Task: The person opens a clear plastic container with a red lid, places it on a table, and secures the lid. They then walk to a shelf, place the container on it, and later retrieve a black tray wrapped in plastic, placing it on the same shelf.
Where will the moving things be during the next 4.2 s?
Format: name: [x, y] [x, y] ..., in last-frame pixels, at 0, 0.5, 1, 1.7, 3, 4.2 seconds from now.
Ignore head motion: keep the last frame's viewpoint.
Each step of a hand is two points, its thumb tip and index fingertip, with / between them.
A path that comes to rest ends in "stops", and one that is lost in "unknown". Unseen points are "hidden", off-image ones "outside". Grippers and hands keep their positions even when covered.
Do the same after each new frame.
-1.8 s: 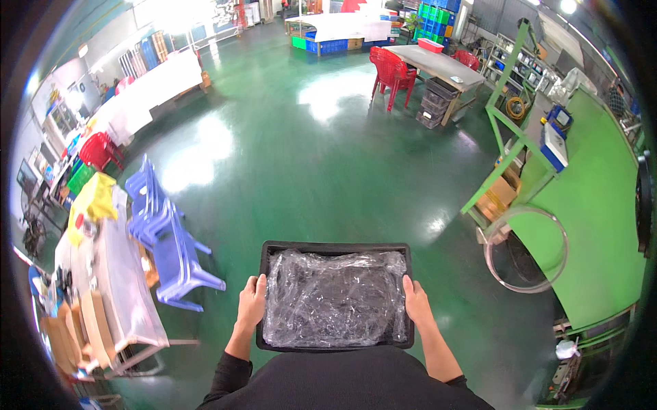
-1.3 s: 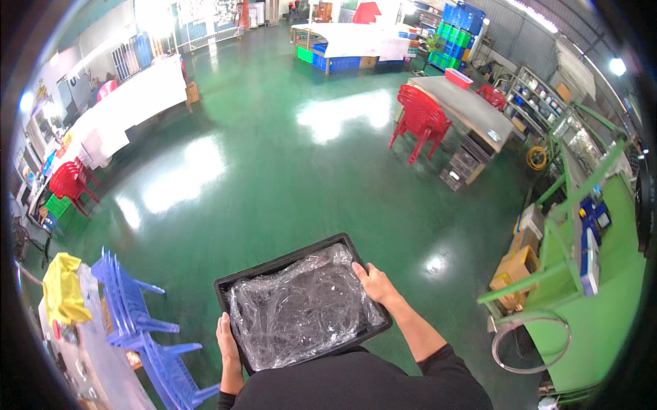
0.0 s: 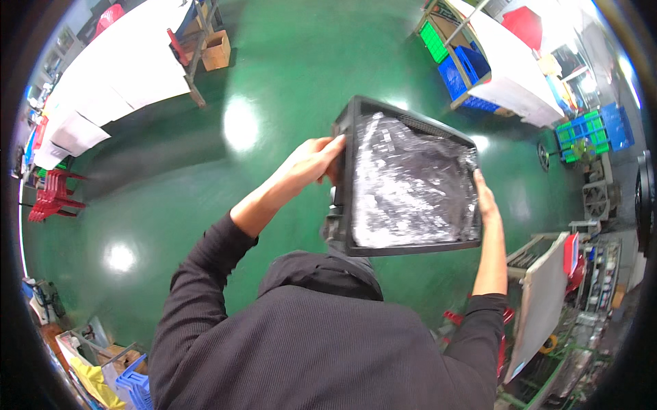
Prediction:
black tray with plastic wrap: [409, 179] outside outside outside outside outside
left hand: [343, 136]/[341, 160] outside outside outside outside outside

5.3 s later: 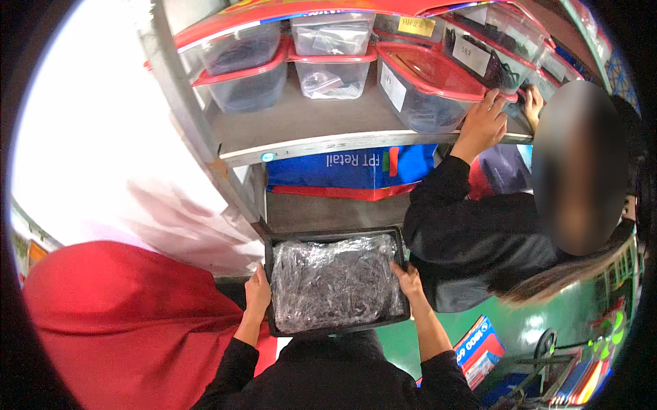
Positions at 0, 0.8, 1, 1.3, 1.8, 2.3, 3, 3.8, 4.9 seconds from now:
black tray with plastic wrap: [337, 282] [333, 289] [332, 289] [331, 289] [335, 296] [345, 298] [334, 292] [316, 232] [305, 252]
blue FPT Retail banner: [349, 169] [349, 169] [349, 169] [349, 169] [349, 169] [353, 229] [411, 191] [406, 197] [349, 206]
left hand: [253, 275]/[258, 283] [266, 274]/[262, 290] [265, 270]/[260, 286] [266, 270]/[258, 284] [270, 282]/[262, 289] [310, 217]/[316, 221] [304, 151]/[320, 150] [300, 154]/[319, 155] [328, 248]/[331, 260]
right hand: [386, 273]/[398, 270] [386, 266]/[392, 268] [384, 269]/[397, 271] [399, 315]/[394, 318] [359, 333]/[355, 333] [352, 334]/[348, 335] [349, 326]/[348, 322] [308, 237]/[306, 238] [382, 343]/[375, 342]

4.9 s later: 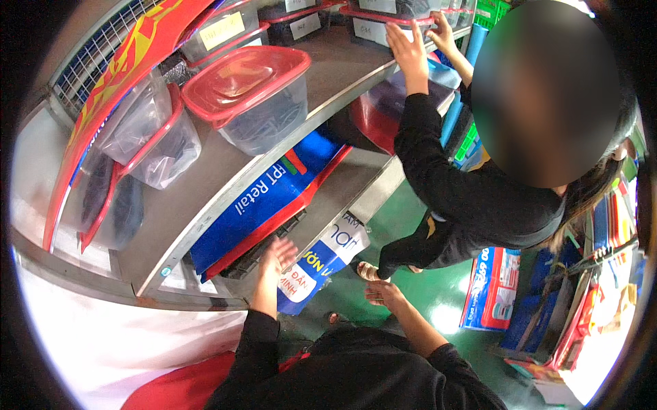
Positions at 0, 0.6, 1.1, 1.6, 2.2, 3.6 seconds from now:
red and white KHAI TRUONG banner: [133, 61] [133, 61] [133, 61] [133, 61] [133, 61] outside
left hand: [275, 236]/[286, 240] [485, 281]/[487, 283] [496, 221]/[496, 223] [470, 74]/[464, 67] [410, 31]/[392, 27] [82, 71]/[66, 82]
right hand: [372, 284]/[368, 284] [491, 286]/[485, 288] [499, 216]/[492, 217] [498, 182]/[495, 186] [468, 8]/[467, 4] outside

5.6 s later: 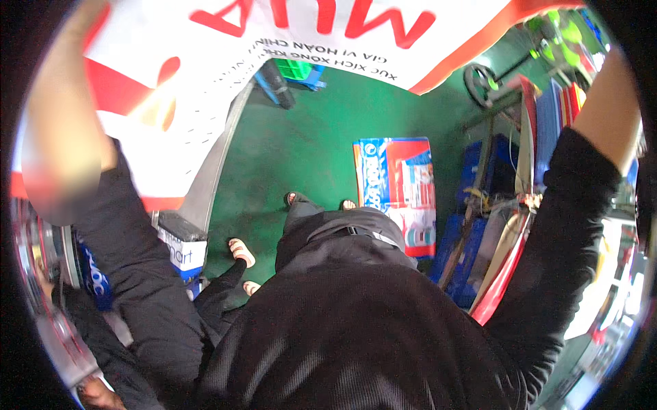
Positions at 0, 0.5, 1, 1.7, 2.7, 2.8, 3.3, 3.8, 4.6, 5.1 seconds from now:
clear container with red lid, labeled 089: [39, 251] [39, 251] [39, 251] [39, 251] [39, 251] [39, 251] [39, 251] [42, 253] [50, 265] [49, 259]
red and white KHAI TRUONG banner: hidden [394, 103] [384, 157] hidden hidden hidden hidden hidden hidden hidden

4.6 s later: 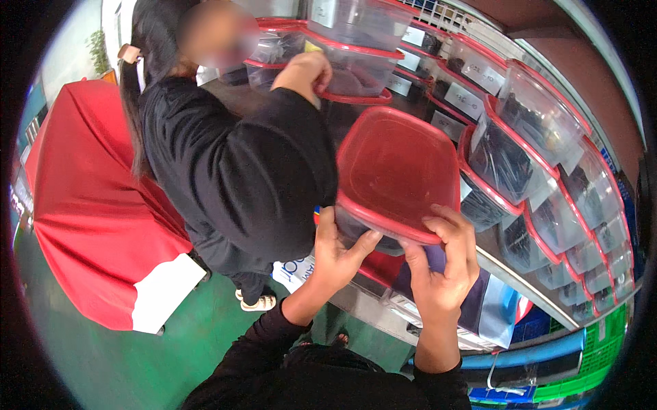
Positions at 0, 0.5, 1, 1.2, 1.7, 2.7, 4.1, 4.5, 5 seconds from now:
clear container with red lid, labeled 089: [396, 179] [414, 242] [506, 387] outside hidden hidden hidden hidden hidden
left hand: [377, 231]/[350, 197] [341, 318]/[340, 263] [402, 365]/[433, 341] [445, 377]/[465, 364] outside unknown
right hand: [404, 239]/[430, 220] [457, 321]/[481, 292] outside unknown

